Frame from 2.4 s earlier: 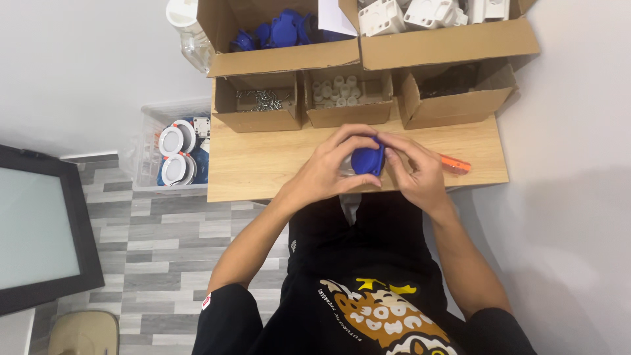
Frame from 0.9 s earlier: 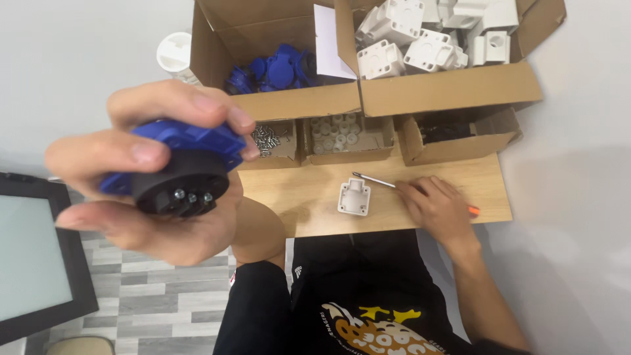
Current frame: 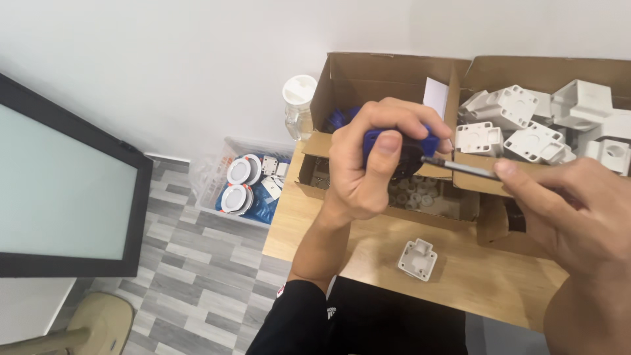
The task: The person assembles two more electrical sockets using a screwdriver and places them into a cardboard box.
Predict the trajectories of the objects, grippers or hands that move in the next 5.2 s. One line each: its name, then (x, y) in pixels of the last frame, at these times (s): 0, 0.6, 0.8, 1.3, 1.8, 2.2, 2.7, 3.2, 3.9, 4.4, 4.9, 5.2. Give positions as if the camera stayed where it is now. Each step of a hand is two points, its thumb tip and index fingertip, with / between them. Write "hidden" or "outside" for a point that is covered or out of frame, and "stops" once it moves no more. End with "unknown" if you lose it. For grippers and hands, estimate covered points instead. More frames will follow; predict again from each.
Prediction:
blue socket with flip lid and black back: (404, 151) (433, 144) (425, 139) (412, 119) (424, 126) (423, 125) (408, 117) (426, 123) (424, 118) (391, 96) (397, 74) (425, 97)
orange-handled screwdriver: (513, 178) (536, 166) (518, 165) (510, 150) (507, 157) (494, 161) (511, 159) (508, 164) (488, 160) (536, 142) (567, 143) (574, 146)
left hand: (391, 134)/(420, 134) (433, 109)/(445, 132) (422, 108)/(438, 124) (402, 94)/(425, 99) (418, 90)/(436, 109) (412, 94)/(432, 108) (393, 91)/(418, 96) (413, 90)/(438, 105) (414, 82)/(432, 99) (370, 69)/(396, 65) (383, 88)/(396, 43) (447, 138)/(426, 43)
right hand: (524, 169)/(508, 155) (570, 161)/(515, 162) (530, 156)/(495, 155) (533, 148)/(499, 143) (512, 161)/(483, 150) (493, 151)/(470, 149) (528, 154)/(499, 149) (513, 152)/(482, 156) (496, 153)/(464, 148) (546, 137)/(542, 127) (570, 143)/(571, 129) (566, 141)/(571, 126)

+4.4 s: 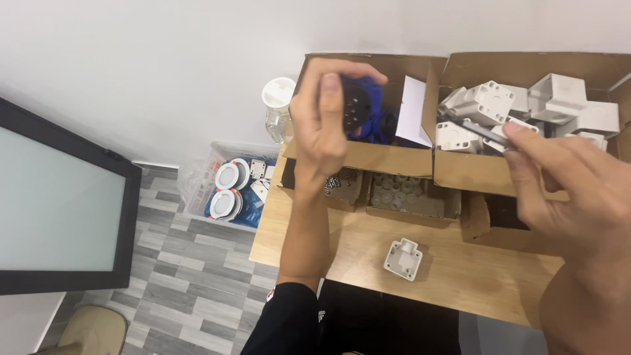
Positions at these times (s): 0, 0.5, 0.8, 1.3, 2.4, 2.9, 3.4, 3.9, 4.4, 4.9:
blue socket with flip lid and black back: (357, 105) (359, 83) (392, 104) (420, 136) (442, 135) (467, 144) (465, 152) (449, 161) (442, 150) (448, 151)
orange-handled screwdriver: (508, 144) (538, 143) (545, 147) (537, 157) (521, 185) (515, 194) (514, 200) (600, 197) (541, 199) (494, 200)
left hand: (332, 79)/(361, 73) (344, 99)/(358, 51) (416, 145)/(389, 50) (452, 163)/(444, 102) (471, 165)/(461, 100) (442, 176)/(505, 98) (441, 135)/(510, 106) (431, 134)/(506, 132) (422, 118)/(498, 122) (434, 118)/(500, 106)
right hand: (518, 138)/(513, 129) (542, 143)/(542, 129) (539, 141)/(542, 127) (516, 144)/(530, 129) (483, 162)/(504, 135) (454, 180)/(501, 136) (468, 174)/(494, 149) (549, 184)/(513, 155) (512, 182)/(502, 147) (446, 190)/(475, 147)

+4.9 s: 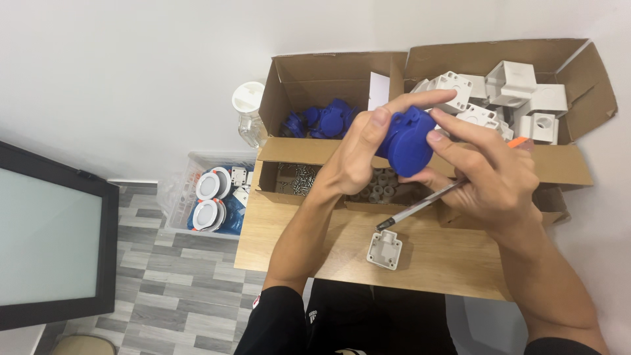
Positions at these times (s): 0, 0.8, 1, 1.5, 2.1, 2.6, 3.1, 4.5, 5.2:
blue socket with flip lid and black back: (408, 141) (415, 118) (414, 112) (430, 133) (432, 130) (437, 131) (438, 125) (430, 129) (363, 115)
orange-handled screwdriver: (456, 184) (480, 184) (506, 173) (502, 168) (513, 182) (537, 187) (546, 179) (528, 176) (491, 179)
left hand: (387, 110)/(451, 94) (407, 124)/(440, 82) (412, 125)/(437, 77) (440, 149)/(444, 102) (437, 156)/(439, 97) (446, 177)/(441, 92) (436, 152)/(443, 111) (434, 149)/(440, 91) (381, 168)/(355, 77)
right hand: (412, 179)/(434, 136) (435, 155)/(445, 132) (450, 144)/(456, 116) (445, 145)/(455, 110) (461, 146)/(462, 110) (455, 143)/(476, 126) (499, 130)/(480, 93) (453, 145)/(463, 120) (433, 180)/(431, 142)

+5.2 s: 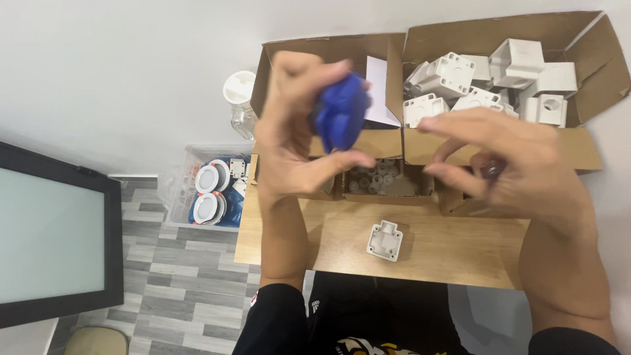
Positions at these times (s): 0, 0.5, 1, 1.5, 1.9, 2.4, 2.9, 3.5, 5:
blue socket with flip lid and black back: (341, 111) (246, 113) (236, 120) (252, 96) (282, 98) (291, 81) (308, 98) stops
white square socket housing: (385, 241) (385, 241) (385, 241) (385, 241) (376, 245) (394, 236) (396, 199) (417, 150) (420, 163)
orange-handled screwdriver: (490, 171) (448, 203) (432, 210) (407, 235) (402, 238) (422, 231) (440, 214) (478, 206) (486, 227)
left hand: (370, 164)/(337, 66) (243, 149)/(241, 66) (239, 161)/(228, 85) (287, 120)/(237, 58) (326, 106)/(286, 65) (330, 85)/(291, 67) (334, 90)/(314, 59) (417, 178)/(430, 104) (402, 194)/(431, 110)
right hand: (429, 172)/(426, 132) (405, 202)/(389, 179) (409, 210)/(393, 190) (393, 251)/(374, 226) (376, 259)/(390, 241) (396, 257)/(403, 232) (406, 237)/(398, 182) (416, 177)/(427, 143) (422, 203)/(467, 170)

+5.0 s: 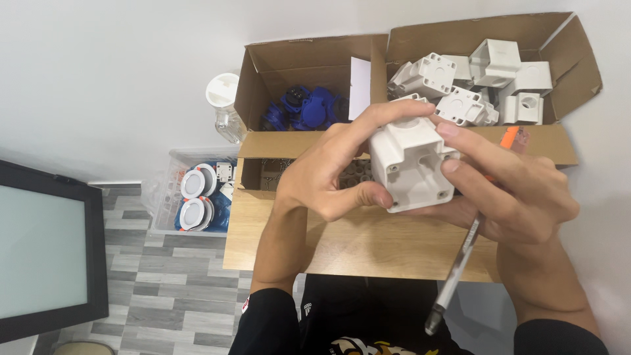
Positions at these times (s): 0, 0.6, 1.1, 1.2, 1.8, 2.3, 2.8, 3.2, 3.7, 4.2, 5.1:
white square socket housing: (412, 164) (409, 162) (417, 145) (417, 145) (416, 144) (417, 146) (416, 146) (411, 139) (393, 121) (402, 131) (416, 149)
orange-handled screwdriver: (476, 225) (473, 225) (466, 225) (465, 227) (465, 226) (464, 227) (463, 228) (457, 222) (501, 197) (492, 195) (499, 203)
left hand: (393, 194)/(420, 109) (395, 197)/(415, 106) (398, 173)/(421, 88) (398, 175)/(420, 90) (404, 172)/(423, 92) (404, 173)/(423, 94) (405, 170)/(423, 94) (398, 163)/(414, 84) (407, 161)/(368, 90) (415, 154)/(387, 100) (425, 166)/(388, 142)
right hand: (413, 202)/(457, 168) (420, 191)/(447, 166) (424, 165)/(419, 180) (418, 167)/(416, 173) (420, 172)/(412, 185) (421, 173)/(412, 184) (422, 172)/(412, 185) (423, 166)/(415, 179) (439, 160)/(460, 149) (427, 170)/(462, 125) (437, 183)/(475, 146)

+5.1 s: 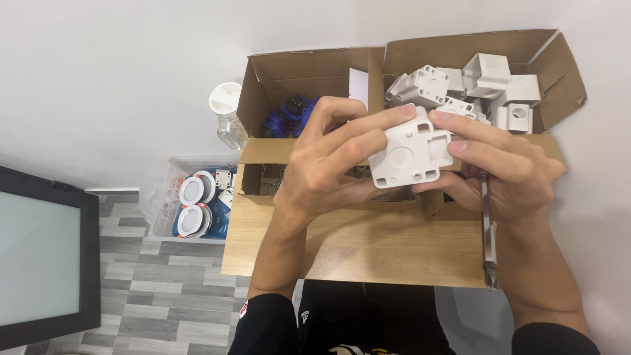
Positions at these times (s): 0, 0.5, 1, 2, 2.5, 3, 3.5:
white square socket housing: (407, 150) (411, 149) (415, 145) (417, 144) (419, 143) (506, 54) (486, 86)
orange-handled screwdriver: (486, 202) (491, 204) (489, 205) (486, 207) (489, 208) (538, 58) (527, 78)
left hand: (417, 167)/(382, 144) (414, 166)/(378, 149) (419, 157)/(389, 140) (398, 149)/(392, 141) (406, 150)/(393, 140) (387, 148)/(362, 152) (390, 165)/(379, 154)
right hand: (429, 184)/(463, 149) (433, 183)/(467, 151) (435, 178)/(473, 148) (425, 180)/(473, 158) (427, 179)/(475, 155) (497, 50)/(533, 34) (504, 73)/(509, 87)

